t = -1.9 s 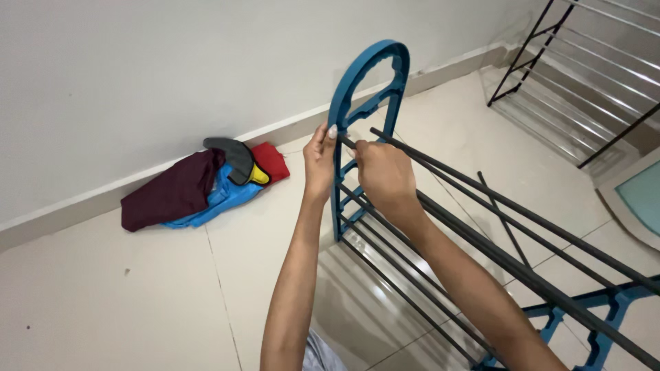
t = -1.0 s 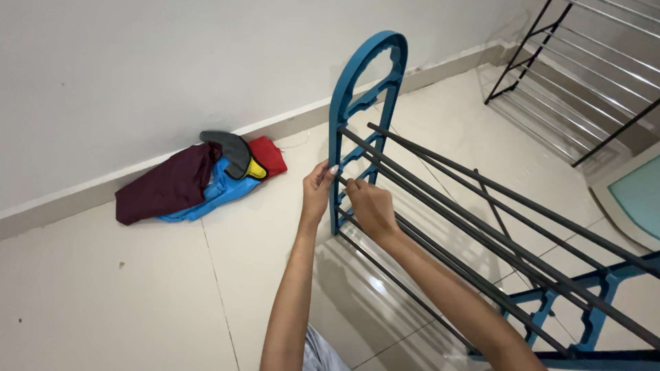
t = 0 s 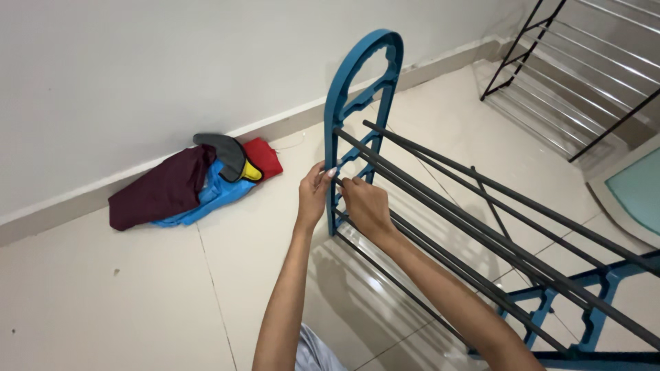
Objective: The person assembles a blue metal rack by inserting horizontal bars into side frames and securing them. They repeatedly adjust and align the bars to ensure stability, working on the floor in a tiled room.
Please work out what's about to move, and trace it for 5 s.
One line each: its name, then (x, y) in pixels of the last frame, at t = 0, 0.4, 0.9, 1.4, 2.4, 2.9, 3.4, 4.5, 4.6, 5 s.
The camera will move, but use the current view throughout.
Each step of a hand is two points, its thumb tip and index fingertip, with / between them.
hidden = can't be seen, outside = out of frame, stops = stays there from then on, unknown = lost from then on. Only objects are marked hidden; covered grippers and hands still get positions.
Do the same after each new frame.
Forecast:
blue shoe rack with dark bars: (459, 237) (462, 233) (443, 213) (416, 159) (453, 152) (468, 147) (438, 143) (401, 139) (402, 138) (418, 132)
left hand: (332, 171)/(334, 163) (332, 157)/(332, 144) (306, 161)/(304, 148) (301, 168)/(291, 158) (375, 186)/(364, 179) (349, 98)/(327, 76) (336, 113)/(331, 102) (492, 175)/(480, 163) (503, 173)/(490, 160) (526, 162)/(541, 139)
right hand: (341, 189)/(345, 190) (358, 199)/(358, 194) (350, 200)/(337, 188) (350, 190)/(333, 177) (404, 167)/(406, 162) (379, 141)/(407, 93) (404, 154)/(421, 107) (534, 112)/(536, 93) (545, 107)/(556, 88) (551, 115)/(623, 69)

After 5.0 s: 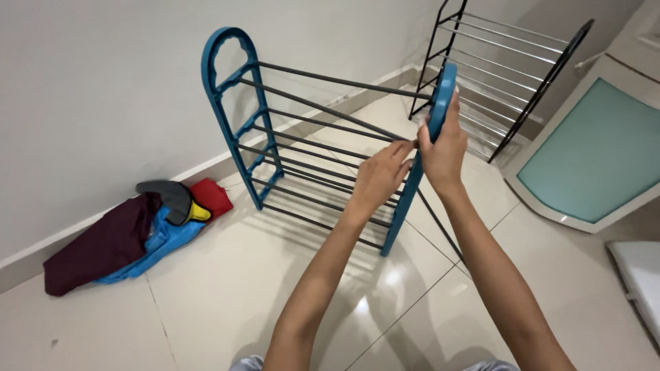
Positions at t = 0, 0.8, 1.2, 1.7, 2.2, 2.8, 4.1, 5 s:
blue shoe rack with dark bars: (325, 149) (325, 177) (323, 189) (313, 204) (313, 199) (316, 200) (316, 195) (310, 197)
dark metal rod: (325, 110) (325, 110) (325, 110) (325, 110) (325, 110) (345, 172) (354, 147) (356, 137)
left hand: (411, 162)/(416, 143) (382, 112)/(391, 92) (380, 109)/(392, 100) (365, 107)/(362, 115) (384, 105)/(384, 93) (406, 129)/(412, 127) (407, 109)/(409, 109) (409, 118)/(410, 111)
right hand: (425, 123)/(459, 84) (467, 125)/(475, 78) (484, 105)/(485, 85) (468, 81)/(458, 69) (457, 72)/(441, 71) (431, 105)/(454, 74) (436, 103)/(451, 75) (420, 113)/(421, 98)

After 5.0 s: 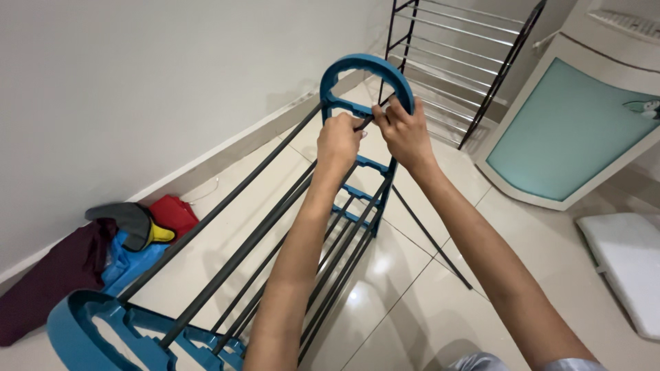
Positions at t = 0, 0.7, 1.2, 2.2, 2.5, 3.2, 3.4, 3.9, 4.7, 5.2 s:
left hand: (364, 132)/(365, 124) (358, 129)/(356, 121) (353, 131)/(353, 126) (346, 117)/(347, 119) (343, 120)/(346, 122) (355, 129)/(354, 124) (354, 127)/(352, 130) (354, 124)/(355, 128) (360, 128)/(351, 135) (358, 130)/(349, 131)

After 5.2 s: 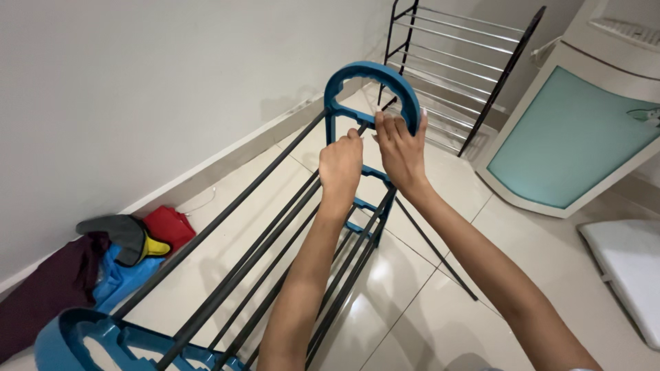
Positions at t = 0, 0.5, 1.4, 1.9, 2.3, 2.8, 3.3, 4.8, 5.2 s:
blue shoe rack with dark bars: (268, 242) (274, 240) (268, 235) (246, 211) (246, 211) (246, 211) (246, 211) (273, 223) (324, 223)
dark metal rod: (432, 246) (432, 246) (432, 246) (432, 246) (432, 246) (452, 212) (477, 177) (374, 236) (379, 243)
dark metal rod: (266, 242) (266, 240) (246, 183) (218, 160) (218, 160) (218, 160) (218, 160) (275, 206) (322, 220)
left hand: (359, 140)/(350, 141) (345, 151)/(337, 156) (337, 154)/(335, 139) (441, 207)/(450, 194) (428, 223)/(431, 213) (428, 232)/(418, 228) (452, 218)/(454, 215) (263, 166)/(264, 173) (313, 172)/(313, 180)
right hand: (378, 136)/(381, 113) (405, 121)/(418, 97) (402, 138)/(408, 132) (453, 207)/(456, 188) (453, 242)/(454, 227) (437, 251)/(440, 242) (452, 237)/(454, 230) (355, 192)/(357, 185) (360, 184)/(361, 167)

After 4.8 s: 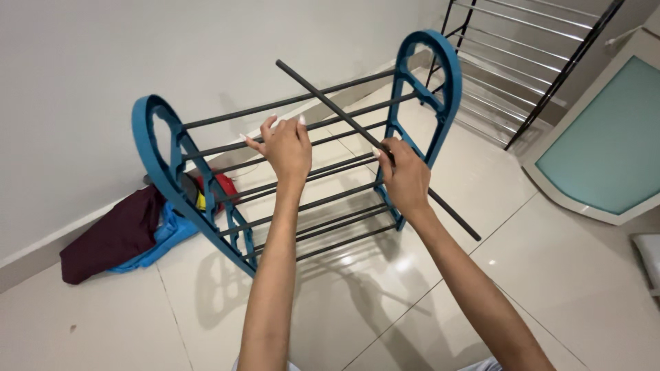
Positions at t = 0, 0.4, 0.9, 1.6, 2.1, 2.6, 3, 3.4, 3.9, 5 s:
blue shoe rack with dark bars: (304, 175) (349, 181) (408, 188) (456, 207) (447, 208) stops
dark metal rod: (377, 147) (388, 141) (463, 147) (538, 142) (501, 123) (494, 141) (479, 166) (472, 185) (464, 181) (444, 226)
dark metal rod: (304, 128) (338, 142) (405, 149) (458, 161) (433, 161) stops
left hand: (301, 123)/(301, 130) (344, 133)/(344, 141) (405, 139)/(403, 149) (441, 147)/(442, 146) (370, 128)/(374, 112) (318, 119)/(306, 92) (317, 117)/(309, 87) (316, 116)/(309, 89) (318, 114)/(314, 96) (313, 113)/(314, 102)
right hand: (380, 152)/(383, 147) (385, 144)/(388, 128) (425, 125)/(425, 114) (461, 117)/(462, 110) (424, 103)/(420, 99) (407, 117)/(403, 107) (387, 134)/(372, 118) (354, 122)/(351, 118) (344, 132)/(345, 135) (339, 138)/(342, 141)

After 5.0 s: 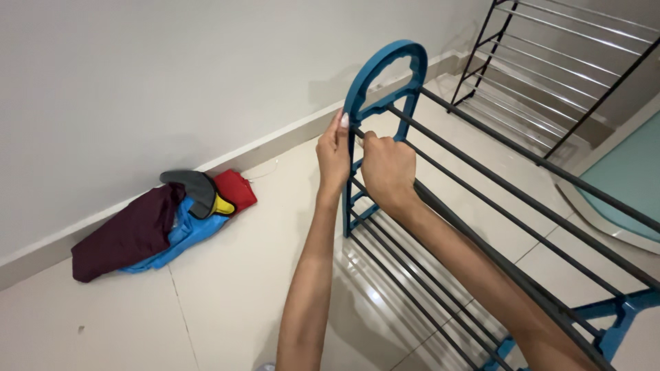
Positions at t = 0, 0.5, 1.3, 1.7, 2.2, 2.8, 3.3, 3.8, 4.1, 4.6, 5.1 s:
blue shoe rack with dark bars: (480, 227) (478, 227) (470, 208) (457, 204) (428, 191) (415, 190) (374, 192) (349, 199) stops
dark metal rod: (485, 247) (493, 243) (476, 203) (465, 193) (441, 185) (423, 185) (398, 195) (380, 219) stops
left hand: (343, 118)/(343, 107) (346, 120)/(338, 107) (374, 148)/(368, 146) (390, 154)/(376, 168) (411, 186)/(395, 184) (504, 193)/(518, 186) (480, 173)/(476, 174) (446, 162)/(448, 160) (471, 146)/(485, 122) (475, 136)/(480, 133) (470, 146)/(475, 140)
right hand: (369, 145)/(371, 149) (362, 142)/(366, 148) (399, 172)/(421, 175) (395, 179)/(413, 179) (444, 188)/(446, 175) (557, 204)/(582, 184) (553, 136)/(563, 114) (495, 108)/(498, 104) (500, 108)/(497, 103) (496, 107)/(490, 111) (496, 105)/(494, 108)

